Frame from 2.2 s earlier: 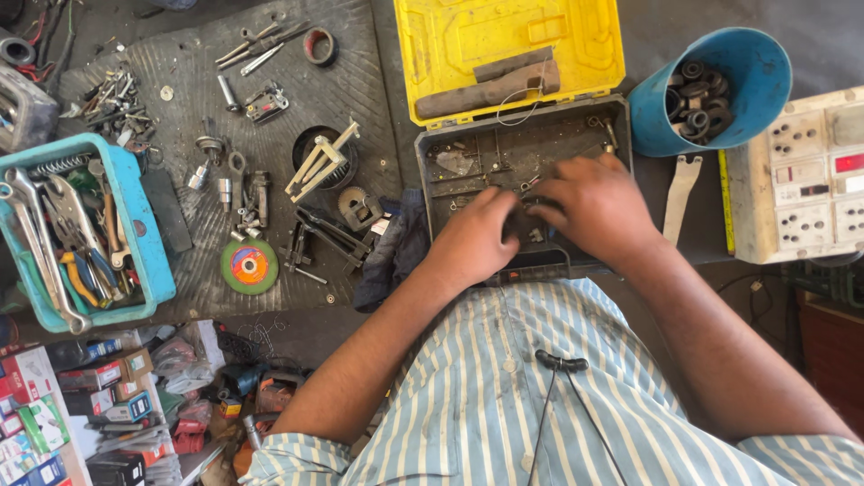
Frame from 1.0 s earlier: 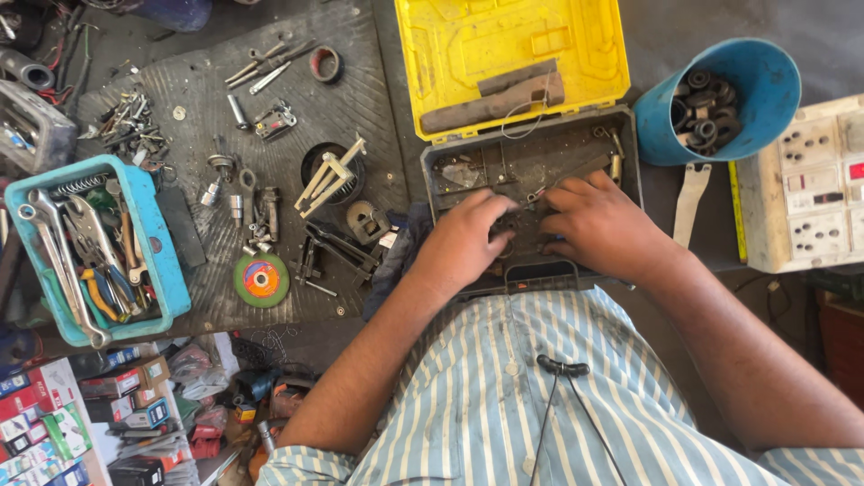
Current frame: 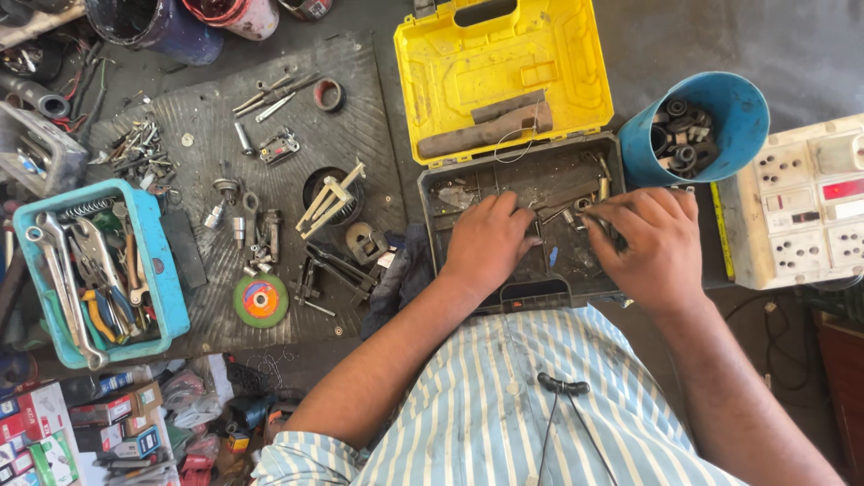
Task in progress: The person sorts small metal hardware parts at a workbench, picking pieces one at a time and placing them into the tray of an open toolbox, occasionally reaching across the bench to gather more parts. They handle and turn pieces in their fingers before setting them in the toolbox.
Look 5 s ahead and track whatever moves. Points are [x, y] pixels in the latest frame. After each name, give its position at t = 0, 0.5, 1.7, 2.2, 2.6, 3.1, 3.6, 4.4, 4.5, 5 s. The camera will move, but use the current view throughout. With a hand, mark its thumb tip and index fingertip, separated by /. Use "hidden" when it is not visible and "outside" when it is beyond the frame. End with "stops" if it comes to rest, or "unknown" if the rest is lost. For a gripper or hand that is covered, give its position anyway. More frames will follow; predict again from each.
flat grey metal strip: [564, 198] [564, 198] hidden [555, 196] [533, 218] [299, 228] [203, 270] [182, 298] [158, 272] hidden
left hand: [532, 247]/[529, 221] [528, 249]/[521, 230] [539, 210]/[535, 202] [542, 215]/[529, 215] [525, 239]/[528, 239] [334, 244]/[349, 239] [244, 284]/[229, 277] [211, 297]/[204, 289] [189, 269]/[187, 263] [430, 311]/[438, 293]
right hand: [592, 225]/[595, 213] [568, 238]/[573, 213] [595, 255]/[599, 236] [584, 258]/[592, 230] [532, 222]/[536, 200] [559, 152]/[540, 162] [478, 253]/[472, 234] [437, 321]/[436, 302] [429, 329]/[430, 312] [541, 264]/[553, 247]

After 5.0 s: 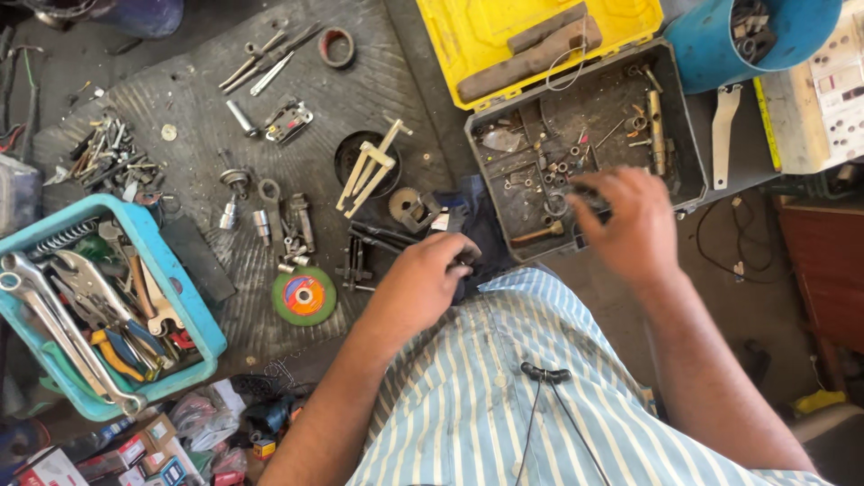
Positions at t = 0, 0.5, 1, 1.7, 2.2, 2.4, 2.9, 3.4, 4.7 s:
bunch of small metal nuts: [559, 167] [559, 167] [559, 167] [589, 142] [616, 152] [623, 149] [607, 167] [621, 162] hidden
left hand: [466, 269]/[471, 250] [523, 199]/[519, 183] [506, 195]/[508, 192] [530, 209]/[522, 191] [507, 196]/[510, 190] [511, 188]/[512, 186] [577, 177]/[575, 154] [567, 189]/[555, 171] [555, 148]/[542, 140]
right hand: [566, 199]/[575, 179] [549, 198]/[548, 175] [566, 166]/[564, 148] [574, 157]/[564, 149] [616, 115]/[566, 133] [621, 112]/[572, 130] [602, 126]/[567, 149] [615, 122]/[570, 143] [612, 170]/[615, 156]

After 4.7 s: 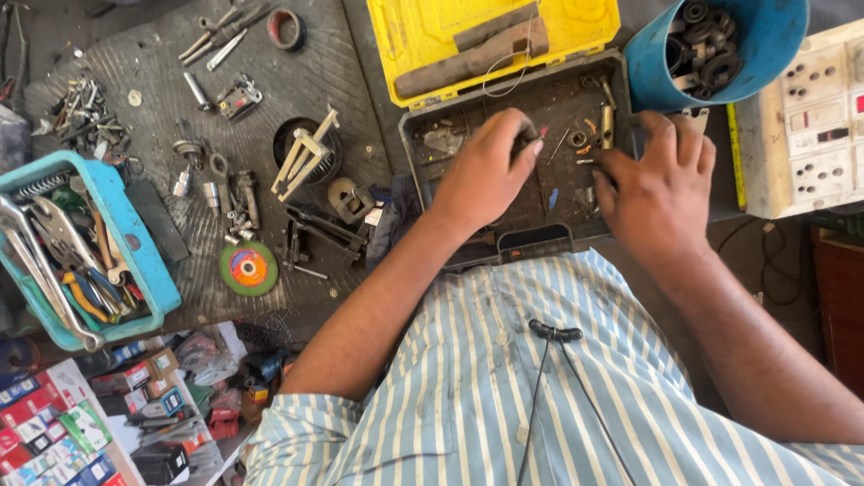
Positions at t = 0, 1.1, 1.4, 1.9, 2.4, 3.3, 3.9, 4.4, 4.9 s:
small silver metal fitting: hidden hidden [577, 191] [558, 174] [509, 208] [116, 75] hidden hidden hidden
left hand: [535, 150]/[523, 139] [569, 145]/[562, 117] [550, 135]/[564, 135] [540, 199]/[550, 206] [498, 225]/[498, 213] [125, 69]/[149, 77] [63, 55]/[139, 79] [427, 198]/[426, 172] [438, 140]/[427, 128]
right hand: [601, 180]/[606, 165] [587, 204]/[611, 190] [574, 201]/[591, 186] [574, 178]/[565, 175] [515, 190]/[533, 200] [484, 223]/[488, 206] [514, 240]/[515, 228] [542, 202]/[545, 191] [564, 180]/[569, 164]

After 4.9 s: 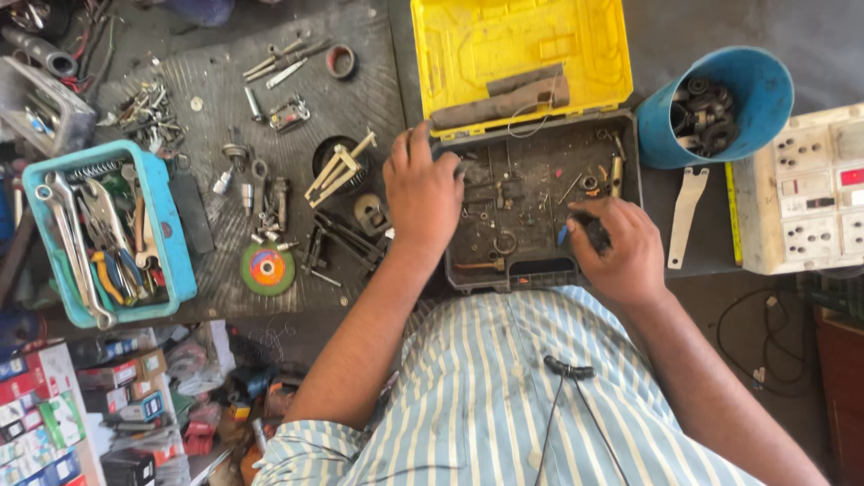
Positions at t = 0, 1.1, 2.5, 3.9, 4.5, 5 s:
left hand: [458, 176]/[450, 164] [457, 186]/[448, 165] [481, 191]/[490, 176] [488, 221]/[494, 199] [466, 182]/[465, 172] [576, 215]/[584, 178]
right hand: [573, 225]/[579, 211] [695, 205]/[759, 181] [595, 230]/[602, 213] [606, 234]/[618, 223] [615, 233]/[630, 224] [648, 233]/[654, 223]

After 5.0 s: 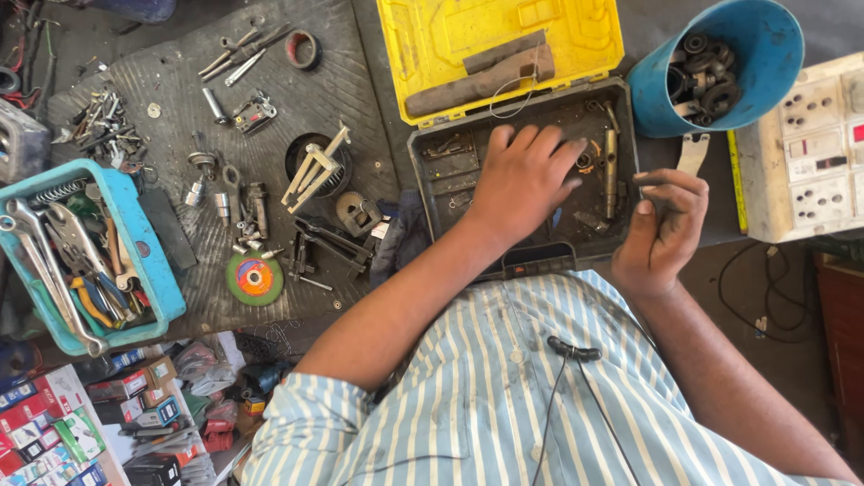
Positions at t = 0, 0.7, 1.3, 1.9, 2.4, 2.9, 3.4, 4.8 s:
long brass cylindrical tool: [610, 173] [610, 173] [610, 173] [610, 173] [610, 173] [602, 197] [588, 169] [406, 110]
short steel socket: [583, 159] [469, 189] [230, 236] [215, 226] stops
left hand: [570, 188]/[576, 149] [466, 199]/[467, 181] [230, 244]/[232, 234] [215, 229]/[194, 220] [587, 201]/[608, 167] [565, 192]/[584, 182] [571, 149]/[599, 119] [435, 100]/[427, 97]
right hand: [647, 201]/[653, 191] [643, 197]/[655, 189] [654, 196]/[661, 187] [667, 198]/[686, 192] [662, 181]/[670, 177] [646, 196]/[663, 191] [650, 191]/[654, 189] [572, 223]/[573, 209]

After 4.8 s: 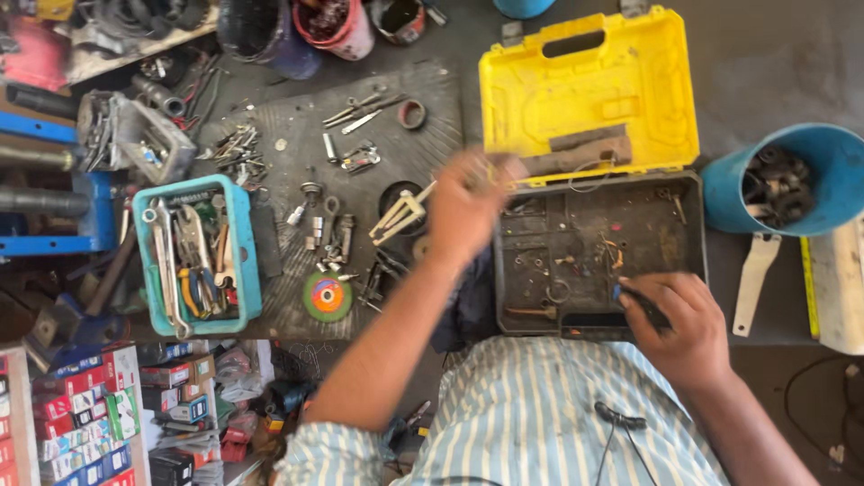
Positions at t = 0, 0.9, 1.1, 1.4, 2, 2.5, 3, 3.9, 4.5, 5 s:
long brass cylindrical tool: [489, 173] [334, 76] [317, 202] [349, 248] [381, 247] [361, 262] stops
left hand: [511, 166]/[503, 162] [330, 87]/[346, 77] [338, 215]/[339, 191] [368, 250]/[360, 226] [393, 255]/[380, 249] [537, 300]/[538, 300] [536, 285]/[541, 279] [578, 273]/[574, 266] [451, 267]/[467, 271] [521, 297]/[531, 272]
right hand: [628, 298]/[631, 285] [701, 290]/[715, 278] [734, 283]/[736, 269] [759, 270]/[758, 255] [688, 282]/[702, 278] [583, 292]/[609, 289] [569, 284]/[590, 278] [589, 288]/[594, 276] [727, 237]/[703, 249] [693, 256]/[694, 252]

